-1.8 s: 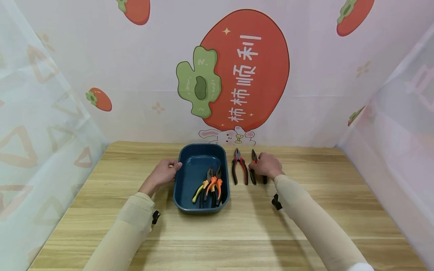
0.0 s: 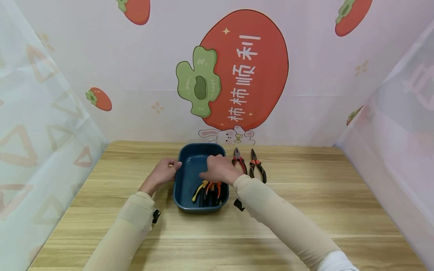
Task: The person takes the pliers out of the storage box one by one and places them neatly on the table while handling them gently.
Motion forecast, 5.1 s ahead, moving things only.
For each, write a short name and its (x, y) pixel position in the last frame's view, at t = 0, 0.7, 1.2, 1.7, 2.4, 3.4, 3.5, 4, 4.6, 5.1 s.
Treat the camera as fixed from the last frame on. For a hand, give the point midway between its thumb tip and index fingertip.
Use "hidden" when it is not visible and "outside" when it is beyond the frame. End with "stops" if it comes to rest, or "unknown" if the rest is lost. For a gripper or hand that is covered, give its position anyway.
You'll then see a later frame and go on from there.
orange and black needle-nose pliers: (216, 187) (216, 188) (216, 188) (214, 186) (214, 188) (209, 186) (209, 186) (205, 183) stops
right hand: (201, 177) (203, 181) (203, 182) (202, 181) (201, 185) (194, 186) (193, 185) (194, 186) stops

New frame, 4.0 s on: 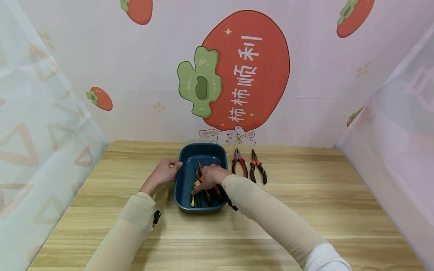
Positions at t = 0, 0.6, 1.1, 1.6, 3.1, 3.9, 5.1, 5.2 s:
orange and black needle-nose pliers: (206, 183) (206, 183) (206, 182) (206, 181) (206, 176) (209, 167) (245, 167) (248, 167)
right hand: (195, 186) (198, 187) (198, 186) (200, 186) (201, 184) (205, 174) (241, 171) (244, 171)

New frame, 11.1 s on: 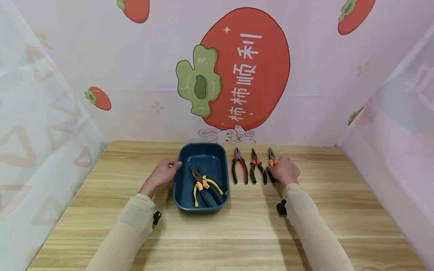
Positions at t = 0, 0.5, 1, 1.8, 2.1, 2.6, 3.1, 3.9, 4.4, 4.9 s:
right hand: (270, 170) (270, 170) (270, 168) (258, 163) (248, 167) (231, 167) (218, 169) (203, 181) (200, 187) (198, 189)

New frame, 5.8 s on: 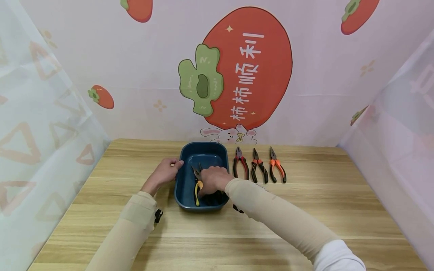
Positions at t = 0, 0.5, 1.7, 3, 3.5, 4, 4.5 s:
black combination pliers with pale orange collars: (204, 185) (203, 186) (204, 184) (218, 172) (232, 169) (250, 166) (264, 165)
right hand: (199, 193) (200, 194) (201, 190) (214, 181) (229, 178) (247, 174) (262, 172)

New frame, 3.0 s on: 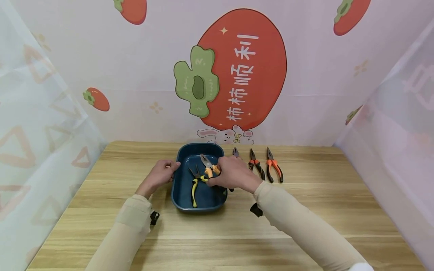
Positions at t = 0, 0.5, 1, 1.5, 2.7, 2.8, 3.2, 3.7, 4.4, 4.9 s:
black combination pliers with pale orange collars: (214, 172) (228, 170) (247, 166) (260, 165) (281, 164) (282, 164) (288, 165) (290, 166) stops
right hand: (210, 182) (226, 179) (244, 175) (259, 172) (279, 170) (281, 170) (285, 169) (288, 170) stops

